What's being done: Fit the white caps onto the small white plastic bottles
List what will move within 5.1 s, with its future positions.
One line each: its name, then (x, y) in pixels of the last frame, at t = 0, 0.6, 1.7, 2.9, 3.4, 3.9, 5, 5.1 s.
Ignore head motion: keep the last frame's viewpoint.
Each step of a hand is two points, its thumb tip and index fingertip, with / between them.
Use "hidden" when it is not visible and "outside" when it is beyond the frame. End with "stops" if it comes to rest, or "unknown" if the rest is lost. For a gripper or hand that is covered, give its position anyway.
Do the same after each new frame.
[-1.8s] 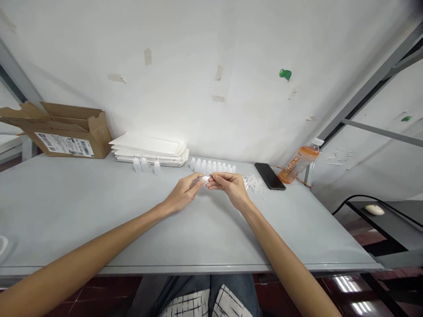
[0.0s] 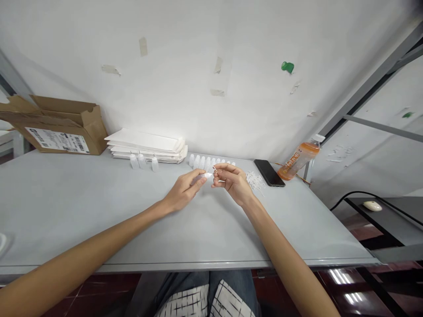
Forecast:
small white plastic bottle: (206, 176) (206, 177) (207, 177) (205, 176) (205, 177) (204, 175) (208, 168) (207, 166)
left hand: (207, 179)/(208, 179) (207, 178)/(208, 180) (207, 178)/(208, 181) (205, 177)/(207, 178) (204, 178)/(206, 178) (205, 176)/(207, 177) (196, 166)/(196, 154) (184, 153)/(186, 146)
right hand: (218, 172)/(216, 168) (218, 172)/(215, 169) (218, 172)/(216, 169) (215, 171)/(215, 169) (214, 172)/(214, 172) (215, 171)/(216, 165) (206, 163)/(207, 165) (200, 162)/(202, 162)

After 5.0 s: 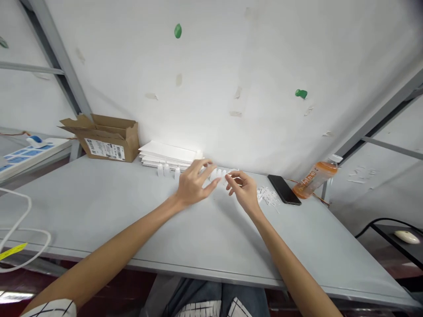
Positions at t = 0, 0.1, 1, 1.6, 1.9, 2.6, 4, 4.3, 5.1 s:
small white plastic bottle: (228, 180) (227, 178) (180, 172) (182, 173) (180, 173) stops
left hand: (217, 178)/(217, 168) (208, 166)/(209, 160) (153, 136)/(160, 138) (152, 136)/(161, 139) (192, 160)/(192, 170) (205, 181)/(209, 173) (211, 175)/(212, 173) (211, 175)/(211, 175) (210, 176)/(210, 177)
right hand: (225, 176)/(225, 177) (219, 174)/(220, 175) (180, 177)/(182, 176) (177, 179)/(179, 170) (208, 186)/(205, 183) (263, 177)/(261, 179) (272, 182)/(269, 182) (273, 181)/(270, 183) (271, 191)/(267, 186)

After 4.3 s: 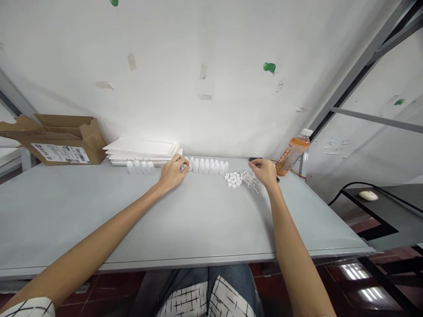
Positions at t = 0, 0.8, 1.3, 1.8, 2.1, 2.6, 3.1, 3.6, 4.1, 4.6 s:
small white plastic bottle: (186, 165) (186, 165) (186, 165) (186, 165) (185, 167) (191, 181) (196, 184) stops
white nozzle insert with thin tube: hidden hidden (246, 171) (255, 164) (254, 162) (243, 156) (204, 179) (202, 182) stops
left hand: (188, 166)/(188, 166) (186, 167)/(186, 168) (187, 168)/(189, 163) (190, 171)/(187, 173) (191, 169)/(184, 176) (193, 182)/(190, 184) (197, 185)/(199, 188) (197, 187)/(204, 185) (197, 187)/(205, 183) (199, 188)/(198, 182)
right hand: (251, 164)/(249, 166) (250, 173)/(247, 169) (250, 174)/(246, 170) (256, 165)/(255, 162) (256, 161)/(255, 159) (245, 159)/(244, 153) (209, 182)/(204, 177) (205, 185)/(200, 182) (199, 182)/(202, 182) (200, 182)/(200, 182)

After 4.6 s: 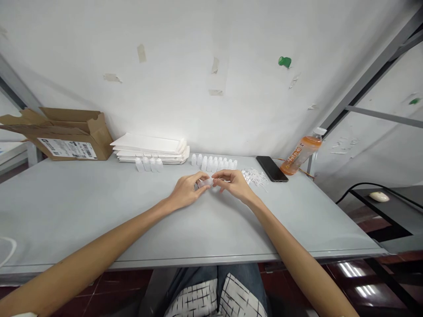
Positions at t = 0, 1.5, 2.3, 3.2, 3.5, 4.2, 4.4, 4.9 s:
left hand: (209, 186)/(208, 179) (209, 184)/(211, 183) (208, 183)/(210, 178) (205, 187)/(210, 184) (204, 184)/(210, 184) (205, 189)/(215, 189) (202, 183)/(213, 182) (207, 173)/(209, 177)

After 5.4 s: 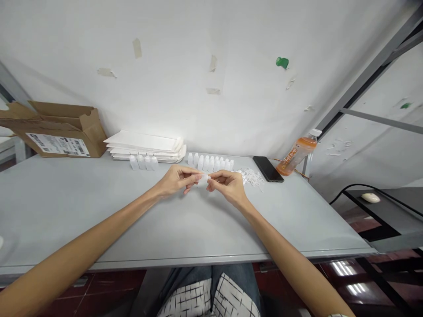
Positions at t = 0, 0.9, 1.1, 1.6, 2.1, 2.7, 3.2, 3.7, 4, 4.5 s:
right hand: (208, 180)/(209, 180) (209, 179)/(211, 180) (210, 179)/(211, 178) (209, 177)/(209, 175) (208, 180)/(210, 177) (209, 180)/(212, 179) (208, 181)/(209, 172) (210, 183)/(209, 174) (210, 180)/(210, 175) (221, 168)/(220, 171)

